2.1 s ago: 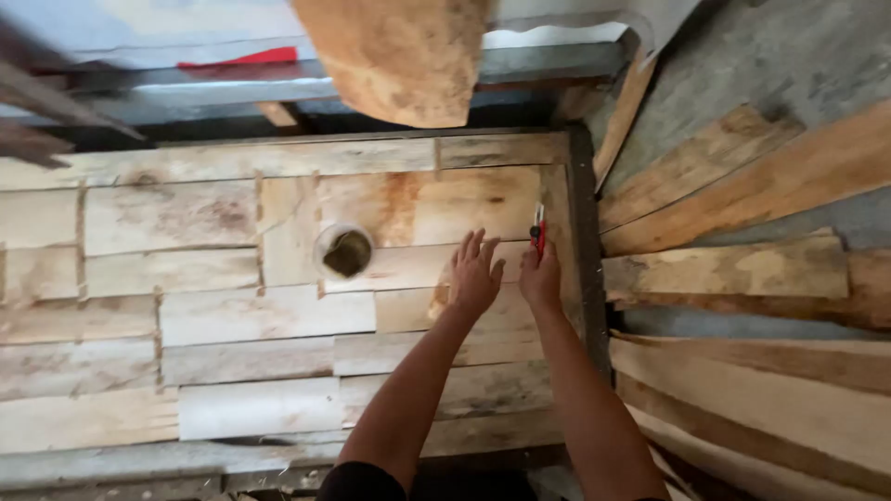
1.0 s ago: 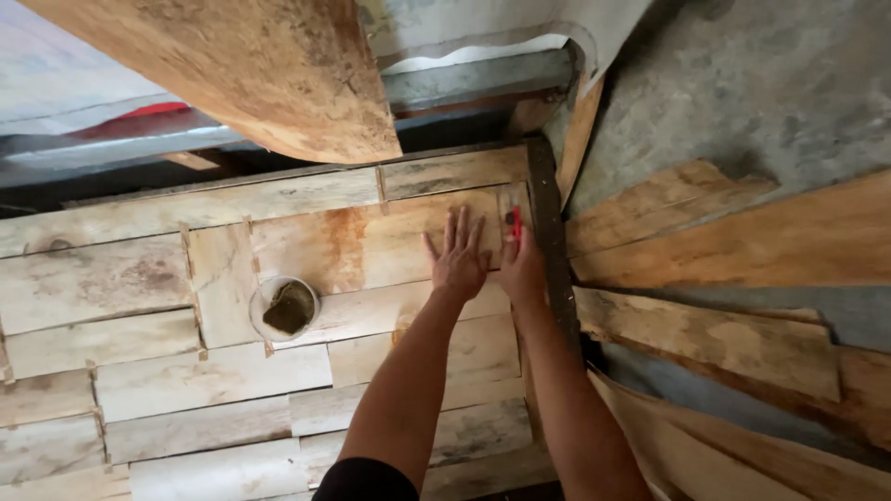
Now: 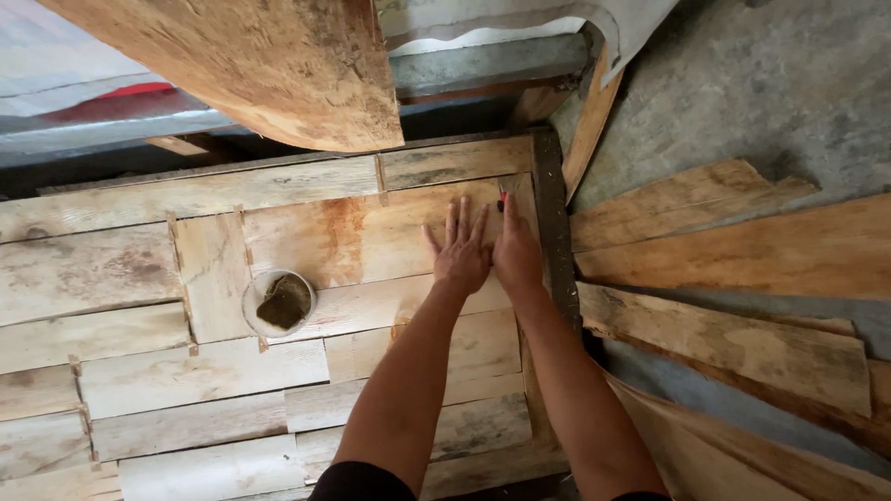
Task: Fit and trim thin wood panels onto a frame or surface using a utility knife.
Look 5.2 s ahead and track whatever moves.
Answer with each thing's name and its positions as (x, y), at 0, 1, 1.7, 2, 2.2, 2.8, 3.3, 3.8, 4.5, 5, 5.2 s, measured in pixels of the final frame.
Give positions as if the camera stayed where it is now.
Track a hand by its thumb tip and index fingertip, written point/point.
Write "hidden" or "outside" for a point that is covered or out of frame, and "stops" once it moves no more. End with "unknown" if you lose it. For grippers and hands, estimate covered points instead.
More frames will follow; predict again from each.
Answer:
red utility knife: (503, 203) (500, 205) (499, 204) (498, 202) (499, 202) (498, 205) (499, 208) (501, 221) (504, 241) (505, 253) (507, 259)
right hand: (504, 235)/(512, 194) (502, 232)/(509, 192) (500, 231)/(508, 190) (501, 227)/(506, 188) (500, 228)/(507, 188) (498, 233)/(507, 191) (497, 239)/(506, 196) (496, 246)/(507, 211) (507, 269)/(511, 228) (508, 280)/(512, 240) (508, 286)/(516, 245)

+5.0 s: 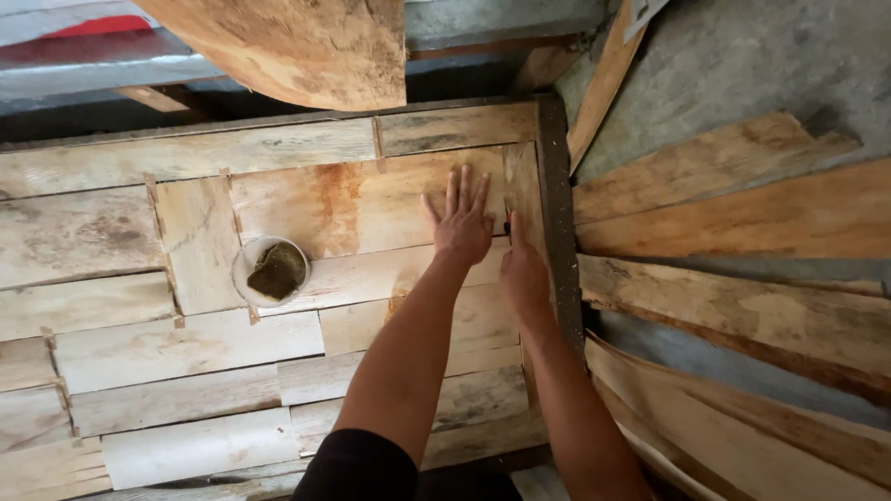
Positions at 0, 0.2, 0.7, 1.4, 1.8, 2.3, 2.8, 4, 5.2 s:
red utility knife: (508, 225) (510, 232) (511, 244) (510, 174) (507, 168) (504, 165) (504, 168) (506, 205) (505, 171)
right hand: (511, 254)/(515, 213) (510, 260)/(520, 218) (514, 271)/(524, 228) (509, 192)/(521, 153) (507, 190)/(516, 152) (504, 184)/(512, 147) (504, 201)/(513, 151) (510, 230)/(514, 190) (506, 193)/(516, 154)

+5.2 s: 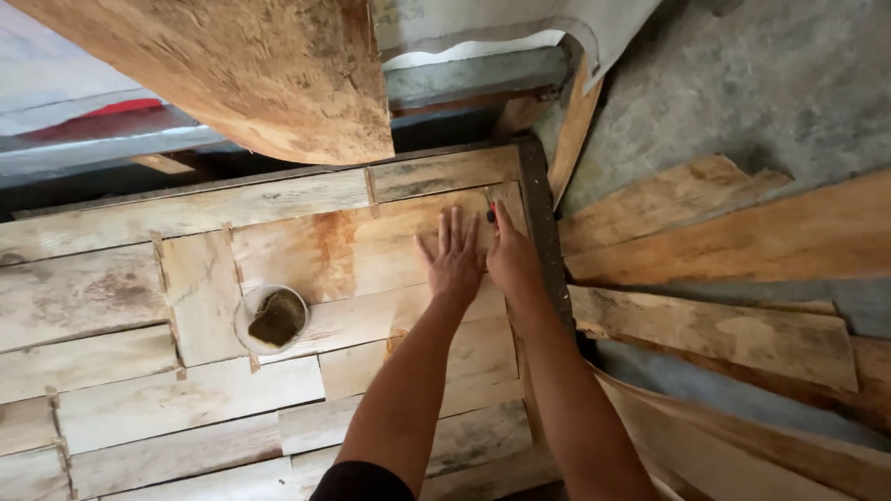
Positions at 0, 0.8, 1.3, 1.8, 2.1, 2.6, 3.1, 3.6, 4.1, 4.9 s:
red utility knife: (491, 214) (490, 214) (496, 246) (511, 298) (520, 258) (499, 206) (491, 220) (504, 227) (534, 226) (467, 340)
thin wood veneer sliver: hidden hidden hidden hidden hidden hidden hidden (486, 220) (513, 212) hidden
left hand: (483, 252)/(474, 214) (483, 251)/(473, 216) (484, 251)/(473, 214) (486, 253)/(476, 216) (484, 251)/(472, 215) (480, 253)/(463, 217) (483, 252)/(464, 216) (483, 257)/(463, 220) (466, 261)/(467, 225) (450, 346)/(447, 338)
right hand: (494, 235)/(501, 198) (493, 243)/(498, 199) (504, 270)/(504, 231) (511, 317)/(517, 276) (514, 272)/(520, 260) (484, 219)/(498, 213) (491, 233)/(499, 208) (495, 236)/(501, 231) (510, 232)/(524, 222) (453, 350)/(453, 339)

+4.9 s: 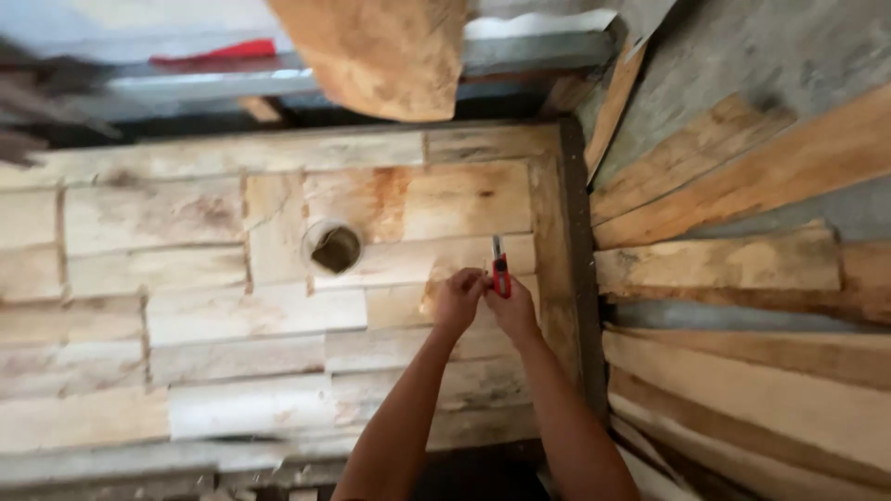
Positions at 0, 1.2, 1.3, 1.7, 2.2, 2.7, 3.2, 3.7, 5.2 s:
red utility knife: (501, 274) (379, 400) (392, 386) (382, 375) stops
brown paper tape strip: (430, 301) (430, 301) (430, 301) (430, 301) (440, 322) (427, 319) (438, 299) (428, 289) (349, 245)
left hand: (485, 279)/(482, 274) (334, 415)/(328, 412) (344, 424)/(332, 419) (371, 372)/(369, 371) (416, 327)/(431, 335) (416, 316)/(426, 317) (415, 333)/(422, 334) (402, 347)/(409, 349) (324, 250)/(329, 274)
right hand: (485, 288)/(486, 279) (375, 444)/(372, 427) (374, 432)/(376, 415) (420, 349)/(444, 347) (431, 342)/(435, 343) (429, 369)/(433, 366) (432, 320)/(424, 301) (407, 318)/(404, 301) (342, 237)/(336, 196)

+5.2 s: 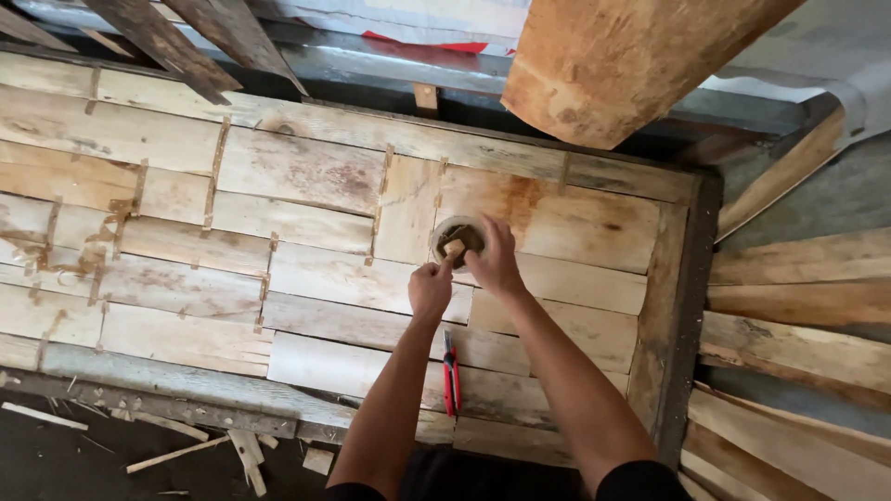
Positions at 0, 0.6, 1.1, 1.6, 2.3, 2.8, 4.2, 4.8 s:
brown paper tape strip: (454, 250) (464, 258) (466, 285) (470, 255) (465, 236) (463, 236) (454, 261) (448, 259)
left hand: (451, 257)/(446, 279) (464, 278)/(459, 277) (460, 270)/(462, 276) (465, 261)/(466, 271) (462, 247)/(454, 254) (460, 244)/(453, 253) (451, 270)/(446, 283) (445, 270)/(445, 281)
right hand: (472, 250)/(480, 212) (467, 255)/(473, 254) (466, 268)/(463, 264) (479, 249)/(478, 244) (469, 235)/(478, 225) (459, 239)/(490, 221) (460, 240)/(477, 229) (455, 242)/(480, 223)

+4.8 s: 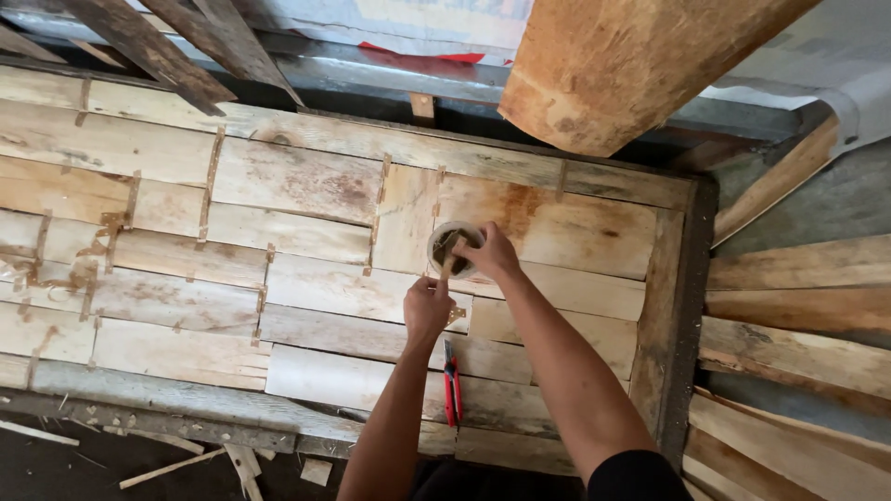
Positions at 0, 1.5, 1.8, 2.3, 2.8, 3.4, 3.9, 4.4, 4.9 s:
left hand: (444, 280)/(444, 291) (447, 270)/(448, 288) (453, 277)/(450, 295) (453, 298)/(449, 317) (452, 308)/(450, 326) (449, 300)/(450, 320) stops
right hand: (454, 251)/(478, 232) (443, 266)/(479, 228) (445, 258)/(481, 229) (442, 254)/(478, 230) (444, 250)/(471, 229) (445, 259)/(462, 225) (438, 257)/(471, 226) (439, 245)/(468, 224) (466, 237)/(464, 228)

